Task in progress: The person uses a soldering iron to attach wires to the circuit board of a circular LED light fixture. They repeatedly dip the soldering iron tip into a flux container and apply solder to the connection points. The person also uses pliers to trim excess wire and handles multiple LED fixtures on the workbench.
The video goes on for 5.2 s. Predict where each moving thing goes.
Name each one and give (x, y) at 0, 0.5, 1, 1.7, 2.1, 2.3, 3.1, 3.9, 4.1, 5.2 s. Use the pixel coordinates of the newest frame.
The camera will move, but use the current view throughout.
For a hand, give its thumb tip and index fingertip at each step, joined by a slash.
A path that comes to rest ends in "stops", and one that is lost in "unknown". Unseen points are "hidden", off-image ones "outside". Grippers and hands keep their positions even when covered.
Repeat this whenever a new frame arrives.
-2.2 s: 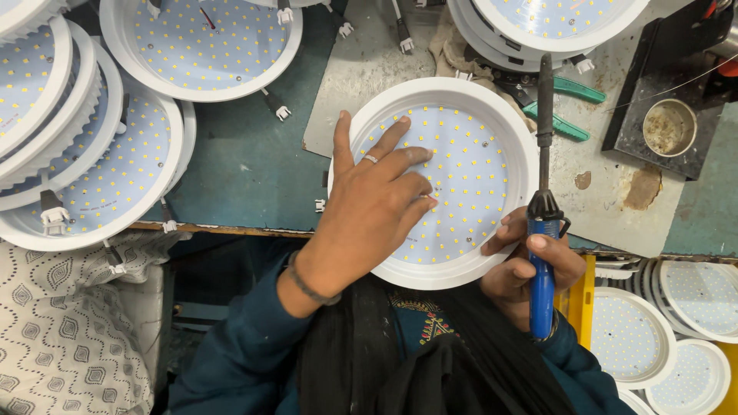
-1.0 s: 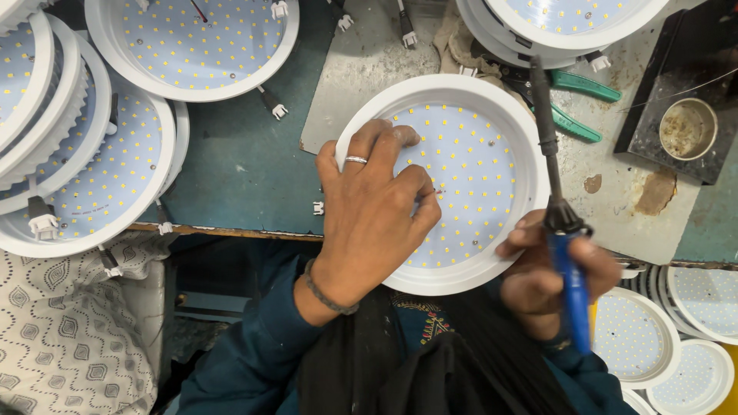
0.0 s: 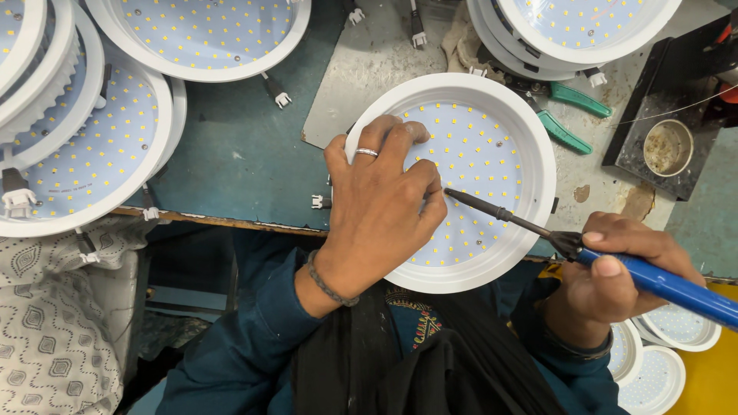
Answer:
blue-handled soldering iron: (577, 250) (582, 247) (585, 252) (592, 253) (625, 237) (593, 220) (591, 204) (580, 182) (579, 180) outside
round white LED fixture: (449, 183) (448, 184) (446, 185) (446, 186) (451, 185) (459, 184) outside stops
left hand: (434, 193)/(426, 190) (437, 196)/(427, 194) (435, 195)/(425, 193) (435, 197)/(424, 195) (426, 184)/(428, 159) (412, 113)/(400, 81) unknown
right hand: (609, 253)/(622, 241) (618, 251)/(650, 237) (623, 256)/(649, 239) (626, 258)/(648, 245) (637, 264)/(655, 233) (564, 271)/(605, 231) (517, 225)/(560, 215) (512, 227)/(558, 203) (512, 226)/(556, 203) outside

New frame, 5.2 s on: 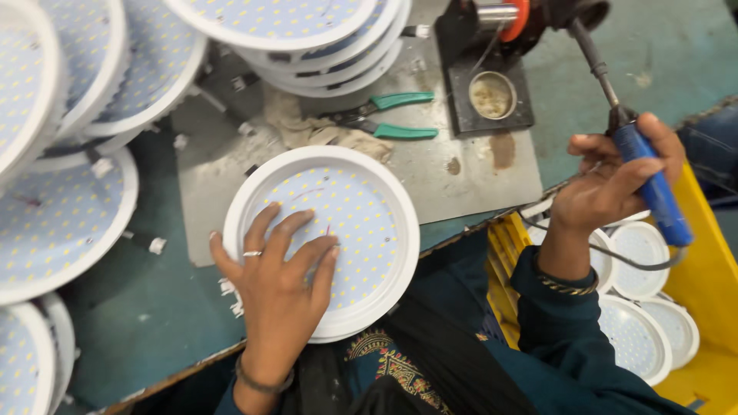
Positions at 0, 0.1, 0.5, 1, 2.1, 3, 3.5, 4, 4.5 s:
blue-handled soldering iron: (624, 127) (650, 119) (592, 59) stops
green-handled pliers: (372, 116) (372, 116) (372, 116) (382, 121) (450, 264) (415, 260) (407, 260) (400, 267) (389, 274)
left hand: (332, 256)/(334, 248) (332, 253)/(333, 247) (327, 255)/(325, 252) (323, 259)/(318, 257) (316, 266)/(315, 255) (319, 257)/(319, 249) stops
right hand: (647, 166)/(648, 123) (680, 150)/(671, 114) (579, 76)/(563, 62) (393, 151)/(363, 107) (471, 314)/(418, 263) (409, 298)/(404, 268) (406, 298)/(400, 268) (397, 303)/(395, 274) (399, 299)/(396, 272)

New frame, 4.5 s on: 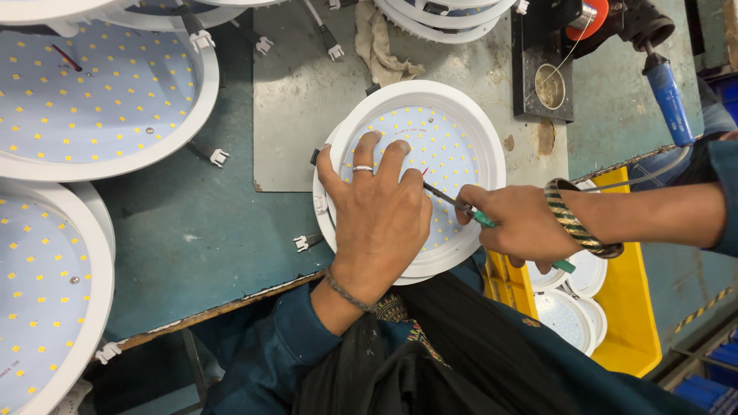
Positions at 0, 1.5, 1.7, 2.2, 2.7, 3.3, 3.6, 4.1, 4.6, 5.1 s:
blue-handled soldering iron: (655, 67) (655, 67) (655, 67) (655, 67) hidden hidden hidden hidden (665, 173) (546, 193)
green-handled pliers: (475, 214) (519, 182) (540, 124) (460, 72) stops
round white LED fixture: (416, 179) (415, 175) (422, 177) (434, 172) (444, 164) (442, 161) (439, 169) (435, 169) (428, 172) (416, 175)
left hand: (417, 187)/(410, 181) (425, 186)/(420, 180) (428, 190)/(426, 178) (436, 188)/(433, 182) (440, 181)/(434, 181) (434, 184)/(430, 184) (432, 185)/(427, 189) (427, 185)/(420, 190) (420, 188)/(413, 188) (413, 190)/(406, 182)
right hand: (482, 239)/(467, 218) (515, 219)/(492, 174) (539, 167)/(511, 119) (456, 88)/(462, 42) (523, 143)/(537, 100) (562, 128)/(578, 95) (603, 107)/(592, 100) (626, 73)/(620, 69) (676, 181)/(672, 173) (575, 181)/(583, 166)

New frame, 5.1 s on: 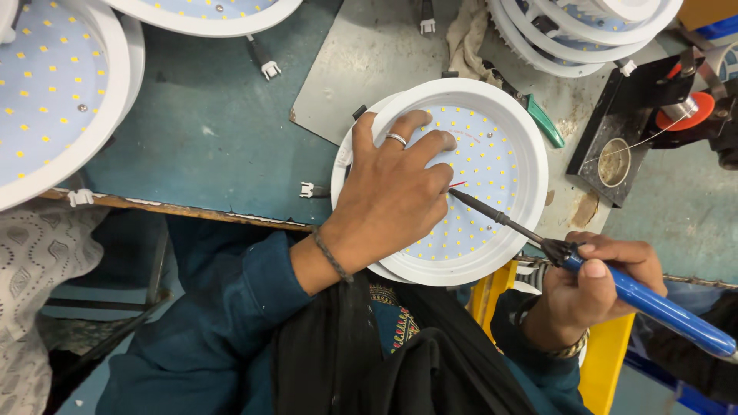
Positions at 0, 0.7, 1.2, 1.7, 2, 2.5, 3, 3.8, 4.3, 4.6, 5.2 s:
blue-handled soldering iron: (571, 258) (590, 272) (567, 283) (549, 288) (539, 284) (603, 264) (577, 242) (612, 254) (624, 227) (614, 221) (583, 188)
round white LED fixture: (450, 181) (453, 179) (455, 177) (455, 173) (454, 173) (457, 178) (457, 178) (456, 182) (456, 182) (463, 167) (419, 162)
left hand: (440, 193)/(437, 183) (440, 191)/(442, 179) (437, 186)/(441, 176) (443, 181)/(447, 172) (440, 183)/(446, 173) (443, 186)/(443, 179) (443, 184)/(443, 177) (436, 185)/(455, 168) (394, 243)/(348, 209) (390, 168)/(379, 87) (494, 101)/(533, 73)
right hand: (605, 264)/(620, 256) (628, 272)/(620, 273) (599, 285)/(593, 278) (581, 293)/(573, 283) (572, 289)/(563, 277) (651, 273)/(630, 263) (616, 248)/(601, 238) (665, 267)/(638, 255) (672, 278)/(661, 232) (644, 283)/(647, 233) (539, 227)/(580, 200)

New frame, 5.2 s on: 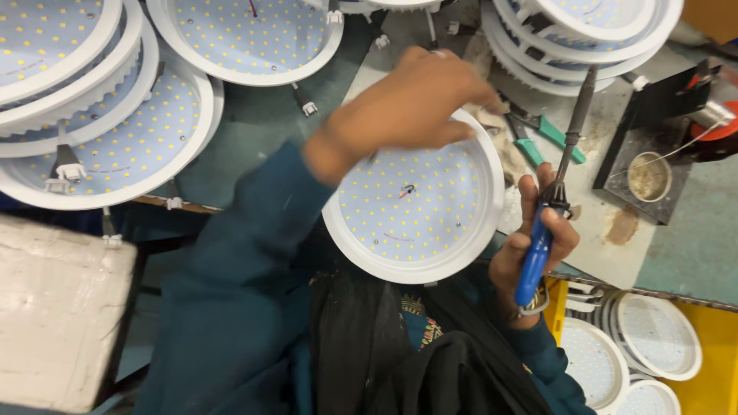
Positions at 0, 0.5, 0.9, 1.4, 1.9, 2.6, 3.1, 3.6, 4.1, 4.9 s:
blue-handled soldering iron: (552, 202) (517, 198) (518, 198) (518, 201) (524, 209) (563, 224) (545, 256) (529, 243) (526, 238) (526, 236)
left hand: (457, 136)/(486, 112) (377, 215)/(393, 209) (403, 217)/(410, 212) (417, 211)/(411, 206) (413, 204)/(403, 206) (409, 209)/(404, 208) (404, 209)/(399, 208) (399, 208)/(394, 209) stops
right hand: (512, 237)/(547, 211) (473, 230)/(505, 212) (475, 231)/(509, 212) (477, 235)/(511, 214) (480, 241)/(517, 222) (549, 264)/(578, 234) (576, 261)/(588, 253) (557, 242)/(585, 231) (556, 234)/(553, 238) (555, 230)/(555, 229)

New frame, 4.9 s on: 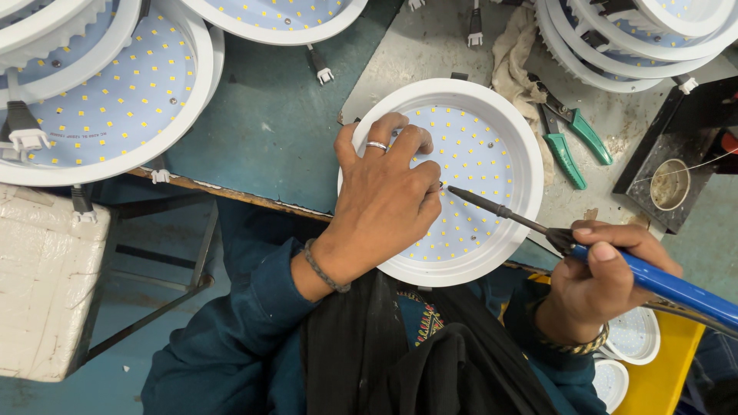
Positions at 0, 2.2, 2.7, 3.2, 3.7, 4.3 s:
blue-handled soldering iron: (571, 244) (535, 234) (528, 217) (520, 214) stops
right hand: (603, 241)/(610, 243) (470, 246)/(522, 245) (475, 241)/(517, 231) (472, 240)/(509, 231) (472, 237)/(507, 227) (471, 239)/(508, 225)

